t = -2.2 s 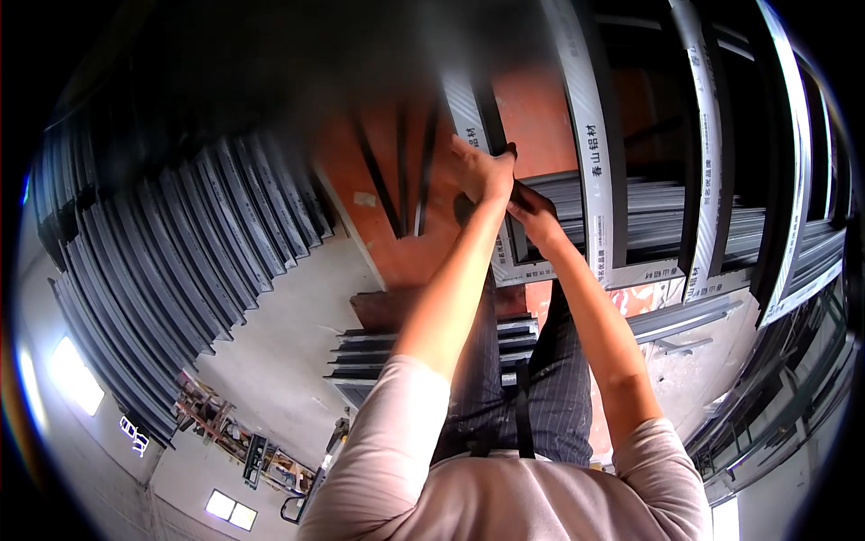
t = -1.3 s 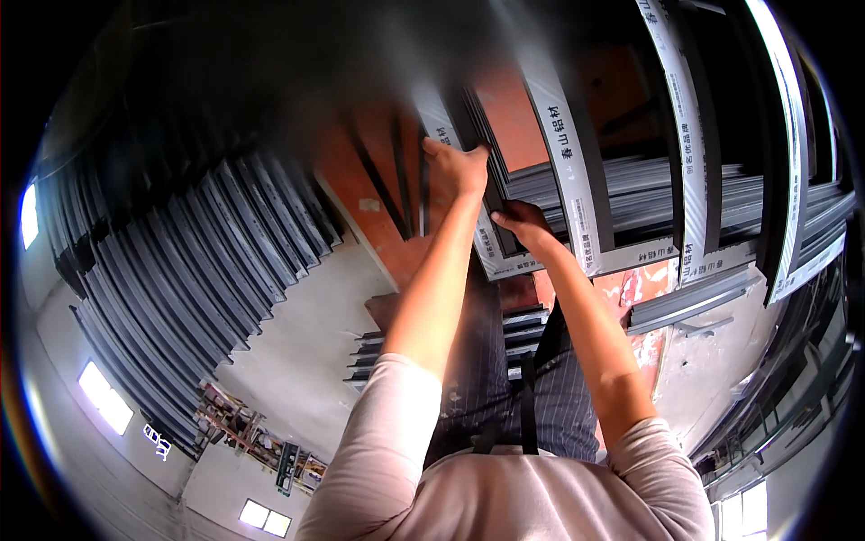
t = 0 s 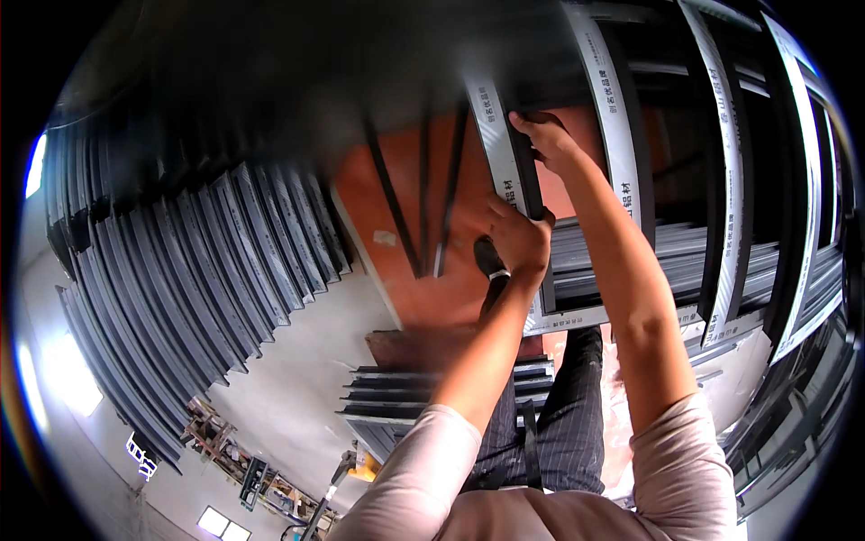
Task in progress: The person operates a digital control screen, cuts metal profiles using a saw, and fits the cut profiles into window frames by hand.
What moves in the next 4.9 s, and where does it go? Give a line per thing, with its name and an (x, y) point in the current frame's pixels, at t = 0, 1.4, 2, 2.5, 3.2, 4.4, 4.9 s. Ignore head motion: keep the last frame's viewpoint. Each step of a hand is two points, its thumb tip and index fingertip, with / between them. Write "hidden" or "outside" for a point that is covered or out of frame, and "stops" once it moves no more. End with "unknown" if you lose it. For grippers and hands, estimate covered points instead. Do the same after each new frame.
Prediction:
aluminum window frame with white protective film: (824, 196) (824, 196) (824, 196) (824, 196) (817, 176) (797, 196) (790, 200)
aluminum window frame with white protective film: (730, 169) (730, 169) (730, 169) (730, 169) (707, 146) (663, 161) (670, 151)
left hand: (535, 213)/(489, 196) (527, 220)/(480, 199) (538, 290)/(486, 262) (602, 312)/(591, 287) (617, 252)/(612, 247) (551, 281)/(547, 283) (584, 285)/(584, 276)
right hand: (503, 115)/(503, 123) (536, 260)/(536, 244) (587, 380)/(584, 371) (720, 373)/(723, 365) (750, 280)/(788, 257) (680, 334)/(737, 303) (674, 338)/(731, 309)

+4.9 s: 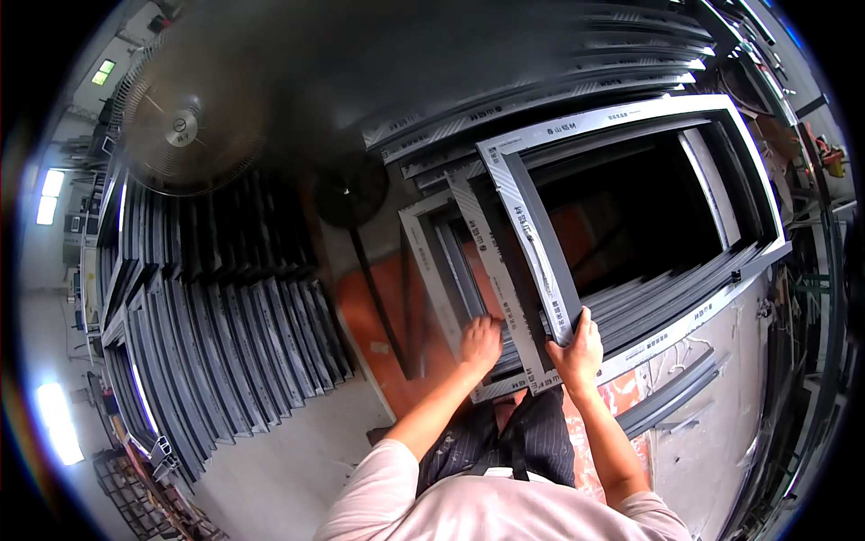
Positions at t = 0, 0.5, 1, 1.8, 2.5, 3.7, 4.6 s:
aluminum window frame with white protective film: (638, 220) (635, 213) (614, 224) (612, 230) (632, 214) (632, 214) (657, 207)
long gray metal profile strip: (730, 279) (730, 279) (730, 279) (730, 279) (766, 279) (762, 234) (762, 240)
short dark gray metal profile strip: (764, 261) (764, 261) (764, 261) (764, 261) (781, 278) (765, 211) (757, 218)
left hand: (495, 336)/(495, 331) (535, 307)/(532, 293) (514, 324)/(511, 314) (487, 337)/(487, 321) (755, 314)/(761, 295) (756, 237)/(750, 233) (739, 215)/(727, 215)
right hand: (554, 343)/(587, 309) (543, 336)/(579, 302) (513, 354)/(547, 320) (530, 383)/(546, 351) (725, 396)/(732, 389) (787, 237)/(784, 230) (704, 159)/(700, 163)

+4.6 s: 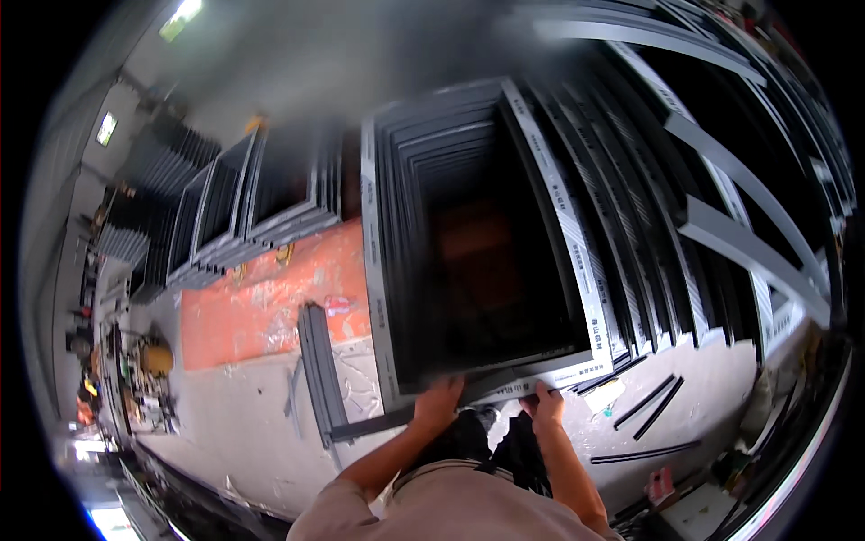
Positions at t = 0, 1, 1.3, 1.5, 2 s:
aluminum window frame with white protective film: (480, 243) (465, 205) stops
long gray metal profile strip: (412, 413) (463, 342) (372, 353) (296, 388) (492, 378)
short dark gray metal profile strip: (439, 403) (469, 363) (460, 378) (525, 339) (501, 293)
left hand: (458, 406)/(462, 375) (454, 321)/(465, 329) (316, 334)/(342, 330) (273, 358)/(276, 363) (498, 374)/(482, 368)
right hand: (541, 381)/(537, 379) (484, 415)/(480, 400) (522, 401)/(524, 388) (565, 368)/(564, 361) (505, 346)/(503, 343)

